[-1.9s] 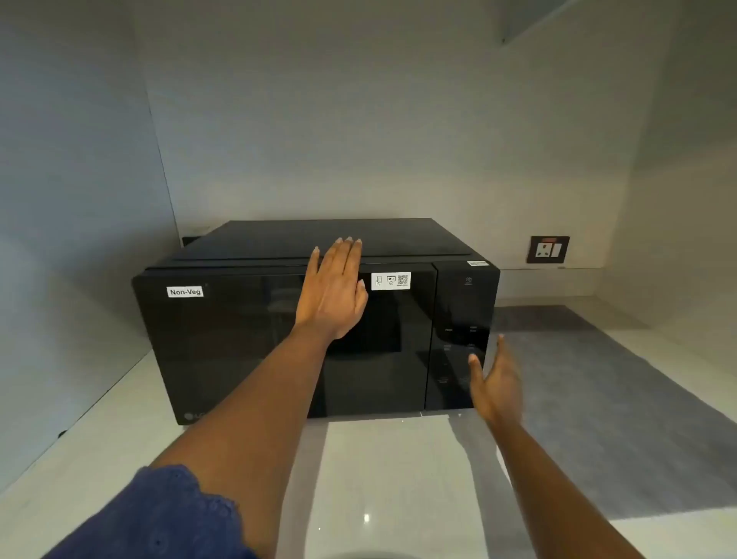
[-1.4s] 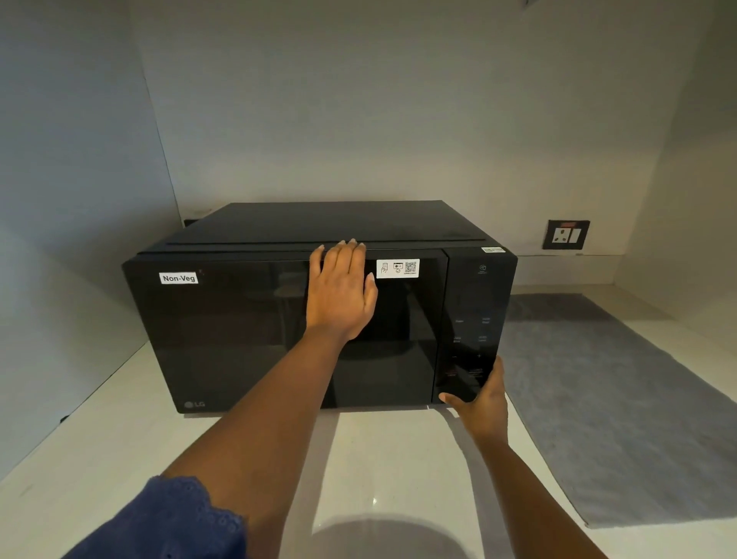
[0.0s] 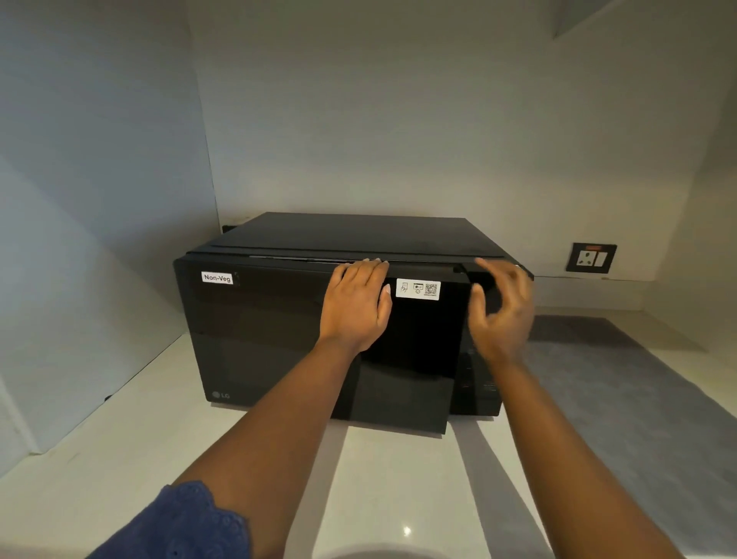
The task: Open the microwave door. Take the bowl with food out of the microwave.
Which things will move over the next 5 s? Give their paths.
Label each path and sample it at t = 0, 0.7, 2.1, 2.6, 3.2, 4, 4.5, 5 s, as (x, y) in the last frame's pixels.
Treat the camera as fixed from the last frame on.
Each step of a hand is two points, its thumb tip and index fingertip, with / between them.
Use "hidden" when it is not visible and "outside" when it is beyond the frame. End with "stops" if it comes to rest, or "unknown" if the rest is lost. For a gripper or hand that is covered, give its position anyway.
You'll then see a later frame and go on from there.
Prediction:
black microwave door: (322, 346) (326, 391) (71, 515) (176, 363) stops
glass bowl of orange food: hidden hidden (334, 321) (334, 321) (334, 321) (332, 322) (336, 328) (366, 344)
left hand: (385, 285)/(382, 262) (318, 268)/(307, 303) (100, 347)/(111, 317) (258, 311)/(254, 308) (280, 328)/(285, 324) (309, 312)/(308, 316) (310, 326)/(316, 328) (344, 328)/(356, 320)
right hand: (475, 284)/(481, 257) (397, 307)/(386, 306) outside (284, 380)/(271, 365) (368, 348)/(363, 340) (348, 313)/(345, 323) (362, 326)/(354, 333) (393, 325)/(386, 325)

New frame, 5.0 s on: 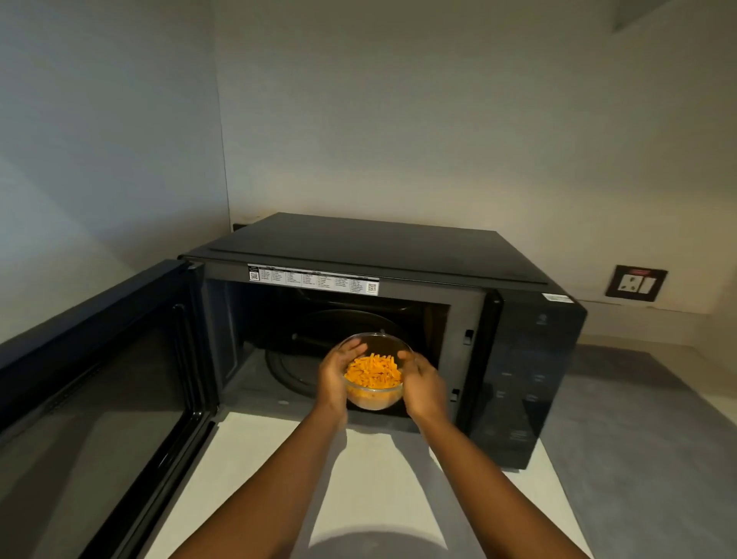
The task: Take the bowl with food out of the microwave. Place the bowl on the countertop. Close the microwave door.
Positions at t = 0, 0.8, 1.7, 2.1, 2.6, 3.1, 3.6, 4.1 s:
black microwave door: (98, 421) (98, 421) (98, 421) (98, 421) (98, 421) (98, 421) (98, 421) (16, 546)
glass bowl of orange food: (374, 375) (583, 459) (726, 493) (721, 503) (722, 502) (732, 514) stops
left hand: (350, 351)/(365, 342) (531, 412)/(547, 399) (698, 448)/(705, 457) (687, 457)/(690, 466) (673, 464)/(671, 452) (638, 429)/(648, 416) (452, 343)/(468, 332) (188, 264)/(190, 239)
right hand: (408, 352)/(400, 350) (630, 447)/(599, 430) outside outside outside outside (552, 368)/(534, 351) (252, 350)/(229, 333)

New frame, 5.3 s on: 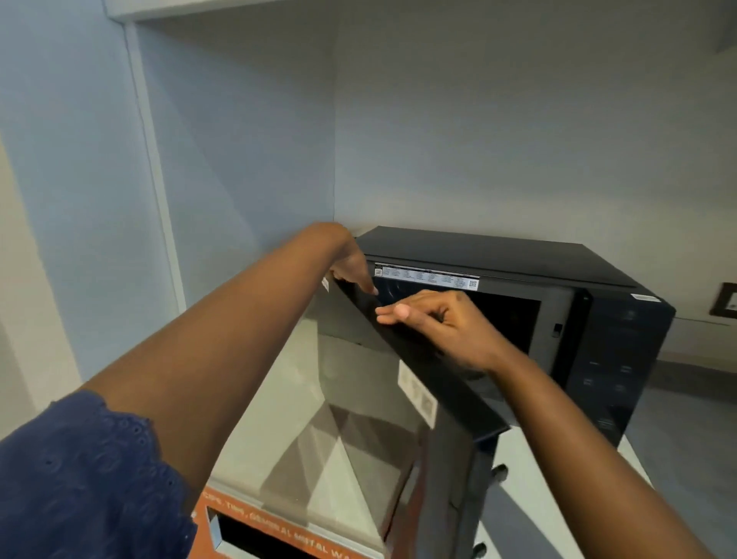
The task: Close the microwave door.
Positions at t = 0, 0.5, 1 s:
black microwave door: (397, 421) (437, 374) (434, 347)
left hand: (375, 293)/(351, 279) (479, 289)/(462, 274) (498, 320)/(470, 259)
right hand: (387, 308)/(376, 315) (488, 337)/(479, 292) (507, 334)/(522, 269)

